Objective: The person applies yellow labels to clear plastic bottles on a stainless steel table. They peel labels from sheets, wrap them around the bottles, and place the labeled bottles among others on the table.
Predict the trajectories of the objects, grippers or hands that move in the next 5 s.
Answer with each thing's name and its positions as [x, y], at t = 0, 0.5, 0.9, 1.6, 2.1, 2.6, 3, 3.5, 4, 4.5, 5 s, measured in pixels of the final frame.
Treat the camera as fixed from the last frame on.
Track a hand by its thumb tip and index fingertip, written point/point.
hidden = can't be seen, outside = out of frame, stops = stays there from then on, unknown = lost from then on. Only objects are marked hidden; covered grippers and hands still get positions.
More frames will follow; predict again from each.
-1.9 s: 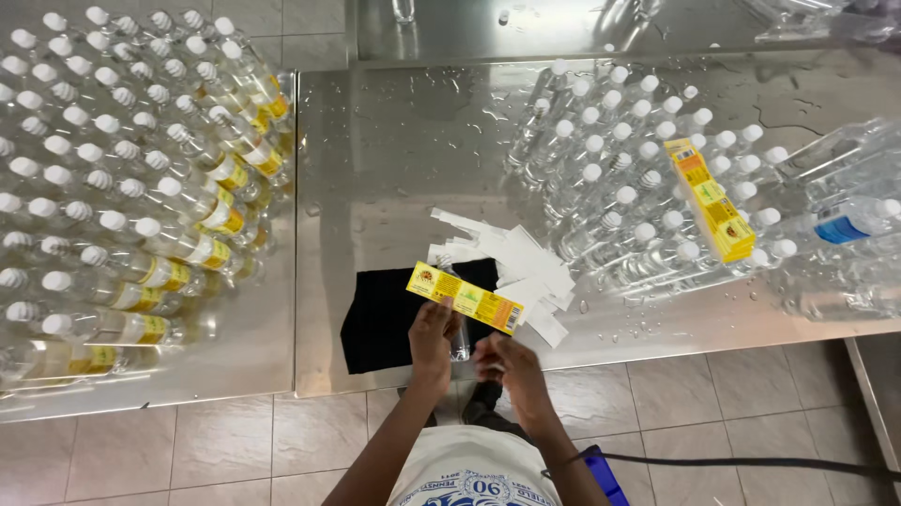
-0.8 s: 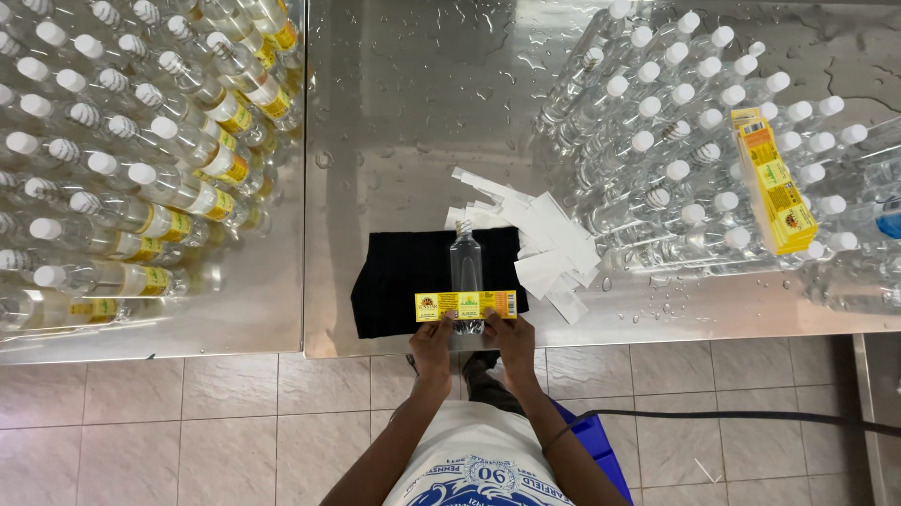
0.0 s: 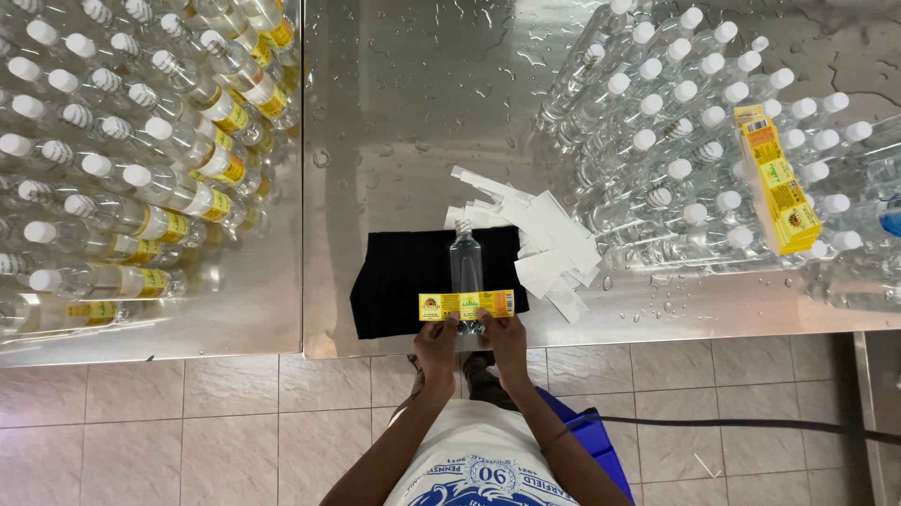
clear plastic bottle with white cap: [466, 277] [458, 263] [391, 274] [244, 304] [135, 258] stops
yellow bottle label: [466, 305] [471, 297] [422, 297] [271, 307] [169, 263] stops
clear plastic bottle with white cap: hidden hidden hidden hidden hidden [627, 205] [627, 205] [603, 204] [473, 273] [473, 279] [466, 276]
yellow bottle label: hidden hidden hidden hidden hidden [770, 174] [778, 174] [791, 191] [591, 243] [530, 257] [470, 289]
left hand: [458, 310]/[457, 317] [444, 308]/[432, 291] [436, 311]/[429, 291] [300, 304]/[284, 290] [211, 260]/[154, 289] [246, 265]/[231, 272] [503, 245]/[484, 225] [619, 221]/[595, 190] [492, 266]/[468, 277] [481, 258]/[468, 241] [441, 262]/[450, 256]
right hand: [476, 307]/[481, 311] [458, 319]/[495, 288] [432, 327]/[489, 280] [377, 331]/[368, 295] [524, 297]/[528, 275] [808, 213]/[828, 210] [819, 206]/[827, 201] [825, 246]/[821, 241] [629, 275]/[617, 271] [556, 295]/[556, 286] [486, 320]/[492, 302]

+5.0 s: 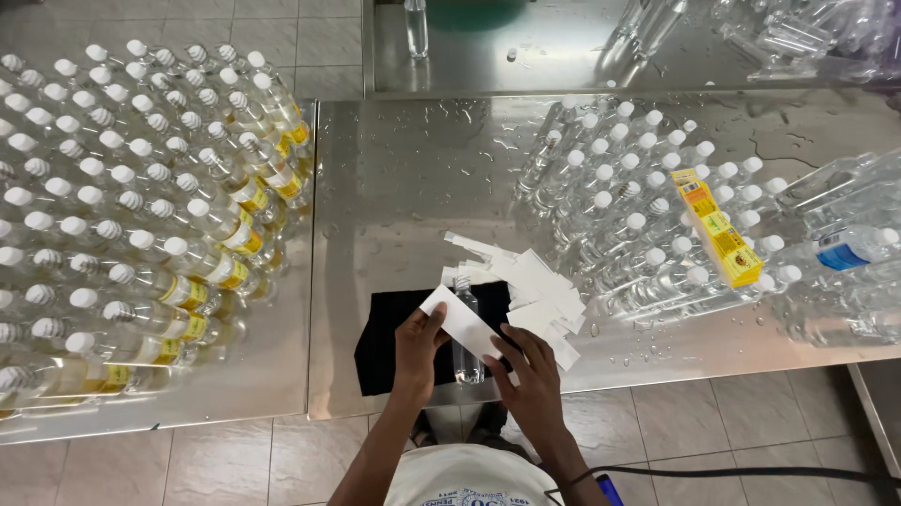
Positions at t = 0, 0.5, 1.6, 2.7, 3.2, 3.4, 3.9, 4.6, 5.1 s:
yellow bottle label: [470, 330] [467, 331] [520, 349] [569, 319] [558, 323] [547, 321] [530, 358] [487, 322] [515, 342]
white label backing paper: [470, 330] [467, 332] [521, 349] [571, 319] [559, 323] [548, 321] [530, 345] [488, 322] [515, 342]
left hand: [443, 307]/[451, 303] [441, 331]/[446, 322] [491, 321]/[491, 306] [562, 330]/[553, 313] [546, 323]/[546, 318] [538, 325]/[538, 321] [526, 337]/[527, 333] [455, 308]/[459, 306] [511, 324]/[518, 317]
right hand: [487, 356]/[491, 339] [462, 351]/[468, 317] [529, 342]/[537, 308] [567, 335]/[575, 304] [560, 338]/[564, 310] [555, 339]/[549, 313] [532, 344]/[530, 328] [541, 375]/[534, 380] [532, 336]/[525, 325]

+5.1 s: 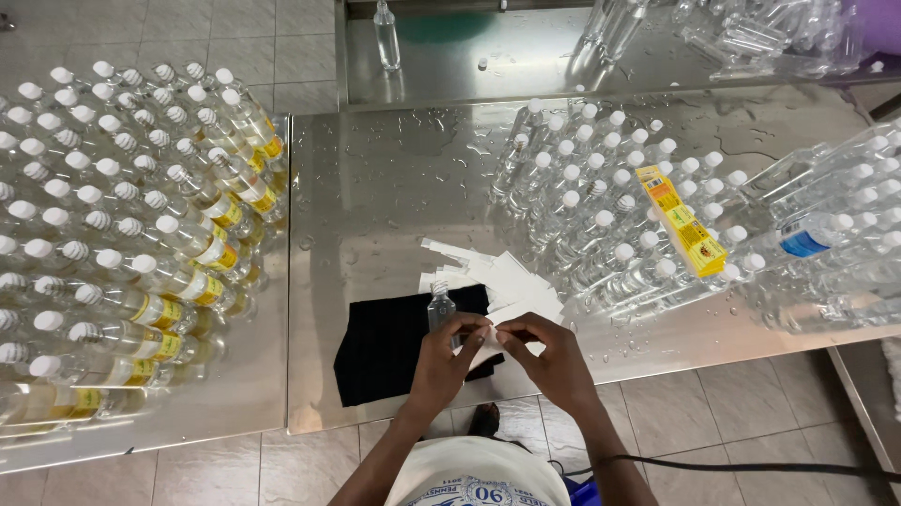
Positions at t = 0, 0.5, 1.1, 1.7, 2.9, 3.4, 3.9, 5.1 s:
yellow bottle label: [487, 344] [528, 334] [567, 334] [642, 305] [442, 339] [450, 359] stops
white label backing paper: [487, 344] [528, 334] [533, 320] [530, 284] hidden hidden hidden hidden
left hand: [482, 326]/[490, 319] [534, 349]/[508, 300] [517, 296]/[528, 297] [527, 278]/[514, 278] [443, 343]/[445, 352] [437, 366]/[431, 372] [437, 365]/[419, 366] [435, 367]/[398, 358]
right hand: [503, 337]/[496, 327] [535, 327]/[526, 326] [590, 324]/[583, 325] [635, 326]/[628, 319] [459, 374]/[455, 373] [459, 363]/[458, 373] [455, 363]/[464, 364] [443, 369]/[466, 361]

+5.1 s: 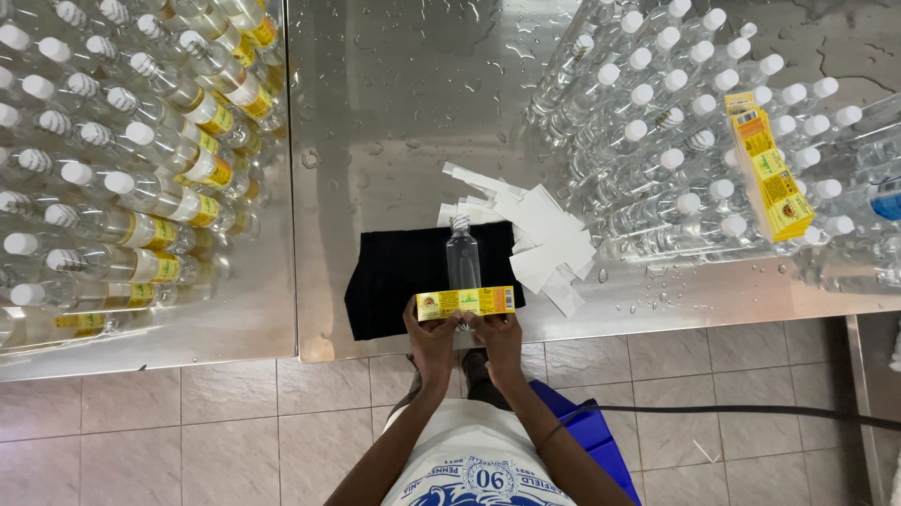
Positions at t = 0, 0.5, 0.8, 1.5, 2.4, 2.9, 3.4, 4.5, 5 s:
clear plastic bottle with white cap: [463, 271] [441, 258] [388, 277] [261, 303] hidden hidden hidden hidden hidden
yellow bottle label: [466, 302] [469, 295] [433, 286] [284, 309] hidden hidden hidden hidden hidden
clear plastic bottle with white cap: hidden hidden hidden hidden [610, 150] [610, 150] [596, 151] [466, 280] [460, 284]
yellow bottle label: hidden hidden hidden hidden [776, 168] [767, 169] [779, 209] [510, 260] [455, 279]
white label backing paper: hidden hidden hidden hidden hidden hidden hidden [505, 258] [456, 276]
left hand: [454, 312]/[414, 298] [475, 308]/[436, 285] [440, 305]/[431, 279] [304, 310]/[277, 291] [209, 268]/[188, 269] [478, 238]/[468, 220] [596, 170]/[580, 131] [455, 267]/[462, 258] [414, 261]/[423, 256]
right hand: [462, 314]/[486, 304] [456, 316]/[491, 286] [445, 326]/[481, 290] [342, 339]/[336, 282] [629, 267]/[633, 250] [789, 198]/[804, 191] [792, 255]/[784, 246] [536, 292]/[533, 277] [483, 418]/[497, 383]

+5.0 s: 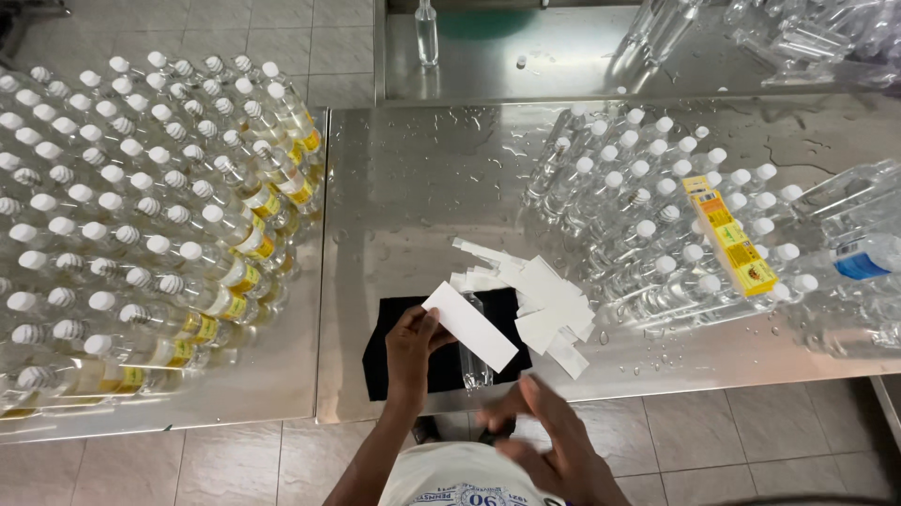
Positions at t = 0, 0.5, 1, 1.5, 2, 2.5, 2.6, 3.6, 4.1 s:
yellow bottle label: [470, 326] [492, 337] [497, 337] [538, 332] [534, 312] [548, 313] [542, 319] [521, 360] [505, 349]
white label backing paper: [470, 326] [494, 336] [498, 336] [535, 331] [531, 312] [543, 313] [537, 319] [521, 360] [506, 348]
left hand: [435, 312]/[441, 310] [443, 316]/[452, 310] [474, 327]/[483, 324] [520, 318]/[522, 308] [472, 294]/[467, 287] [548, 331]/[547, 301] [556, 332]/[555, 302] [504, 335]/[506, 326] [487, 343]/[490, 335]

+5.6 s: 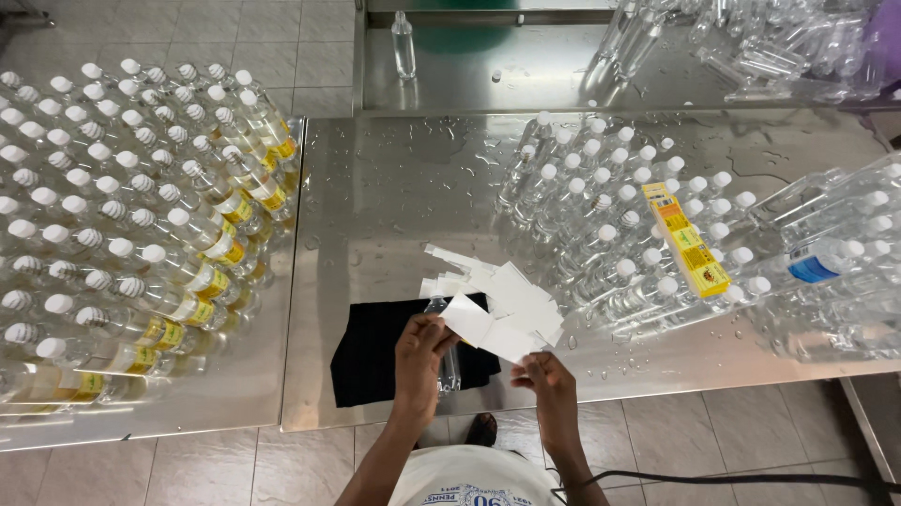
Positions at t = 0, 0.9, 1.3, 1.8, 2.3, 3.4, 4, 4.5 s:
yellow bottle label: [487, 330] [527, 336] [536, 343] [529, 362] [520, 363] [525, 325] [451, 350] [439, 368]
white label backing paper: [487, 330] [521, 338] [531, 346] [517, 364] [487, 346] [533, 278] stops
left hand: [440, 324]/[442, 322] [478, 321]/[484, 315] [546, 355]/[538, 323] [515, 345]/[522, 339] [476, 315]/[484, 322] [504, 325]/[505, 313] [440, 356]/[441, 356] [432, 368]/[433, 381]
right hand: [524, 359]/[517, 369] [564, 321]/[556, 320] [547, 337]/[538, 330] [527, 353]/[519, 343] [550, 359]/[543, 352] [567, 323]/[554, 321] [472, 358]/[469, 362] [457, 364]/[462, 373]

